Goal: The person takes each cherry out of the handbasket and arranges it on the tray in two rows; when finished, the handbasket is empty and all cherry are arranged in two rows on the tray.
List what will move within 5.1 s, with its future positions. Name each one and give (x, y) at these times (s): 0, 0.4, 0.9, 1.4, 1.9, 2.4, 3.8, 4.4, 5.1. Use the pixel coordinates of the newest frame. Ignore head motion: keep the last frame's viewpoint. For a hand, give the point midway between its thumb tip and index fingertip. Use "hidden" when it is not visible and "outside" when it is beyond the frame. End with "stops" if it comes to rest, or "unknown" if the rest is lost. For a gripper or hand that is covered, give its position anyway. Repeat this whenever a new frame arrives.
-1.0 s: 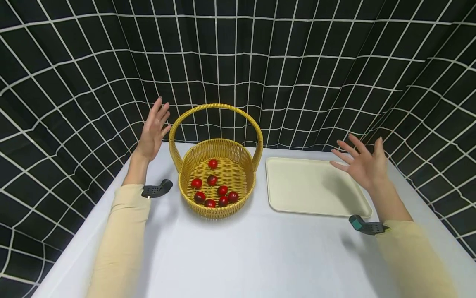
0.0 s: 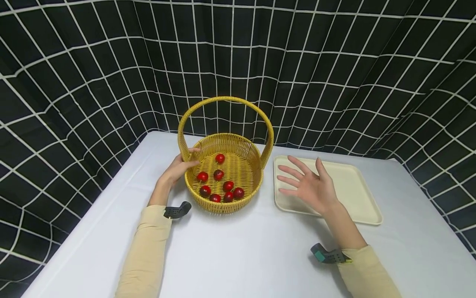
dark red cherry: (238, 193) (238, 193) (238, 193) (238, 193) (238, 193) (238, 193) (229, 187) (228, 172) (240, 160)
right hand: (307, 157) (280, 153) (248, 154) (237, 161) (230, 176) (232, 190) (225, 185) (227, 166) (240, 156)

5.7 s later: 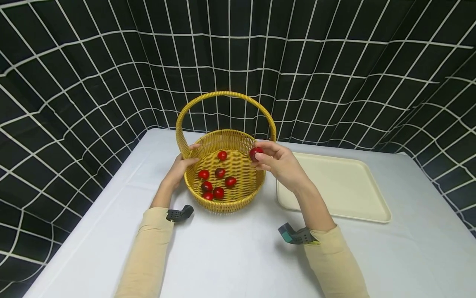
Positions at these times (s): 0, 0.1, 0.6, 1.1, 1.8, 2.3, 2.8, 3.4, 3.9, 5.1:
dark red cherry: (256, 154) (260, 152) (287, 142) (293, 151) (294, 160) stops
right hand: (259, 151) (263, 148) (292, 139) (299, 149) (299, 158) (298, 159) (298, 160) (301, 159) (308, 157) (327, 134)

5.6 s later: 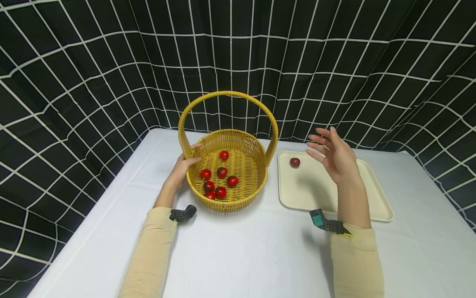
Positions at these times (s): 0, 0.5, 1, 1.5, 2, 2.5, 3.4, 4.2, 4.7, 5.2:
right hand: (327, 129) (321, 128) (311, 128) (290, 134) (261, 147) (244, 159) (221, 169) (218, 183) (217, 194) (217, 182)

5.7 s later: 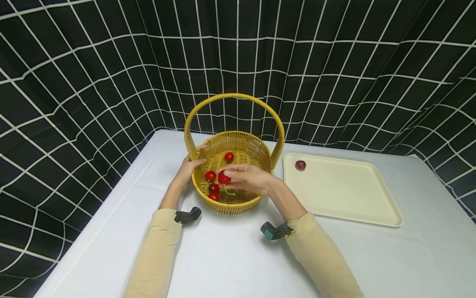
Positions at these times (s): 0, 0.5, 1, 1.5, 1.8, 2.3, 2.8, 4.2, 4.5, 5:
red cherry: (224, 177) (229, 170) (244, 166) (255, 158) (264, 154) (294, 143) (317, 140) (321, 167) stops
right hand: (226, 174) (235, 164) (249, 163) (257, 154) (268, 150) (298, 138) (323, 136) (326, 164) (325, 165) (329, 165)

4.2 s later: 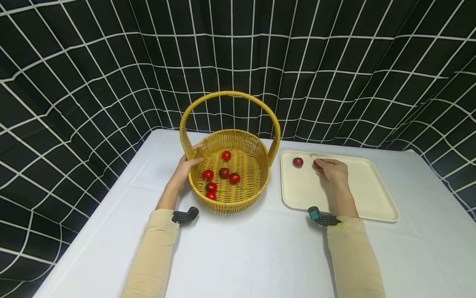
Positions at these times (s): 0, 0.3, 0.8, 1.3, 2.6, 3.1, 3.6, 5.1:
right hand: (323, 161) (322, 162) (326, 162) (336, 158) (355, 120) (337, 122) (302, 130) (249, 154)

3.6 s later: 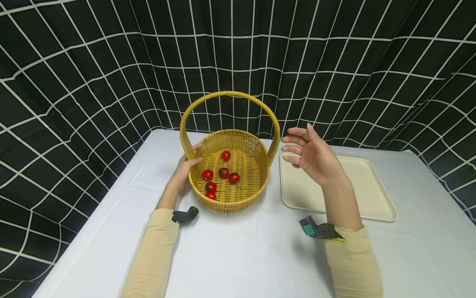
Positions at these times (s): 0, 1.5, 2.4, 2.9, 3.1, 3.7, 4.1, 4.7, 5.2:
red cherry: (234, 178) (234, 178) (234, 178) (234, 178) (234, 178) (231, 176) (227, 173) (228, 169) (233, 164)
right hand: (302, 130) (248, 154) (236, 159) (234, 160) (232, 166) (233, 177) (231, 173) (229, 167) (235, 163)

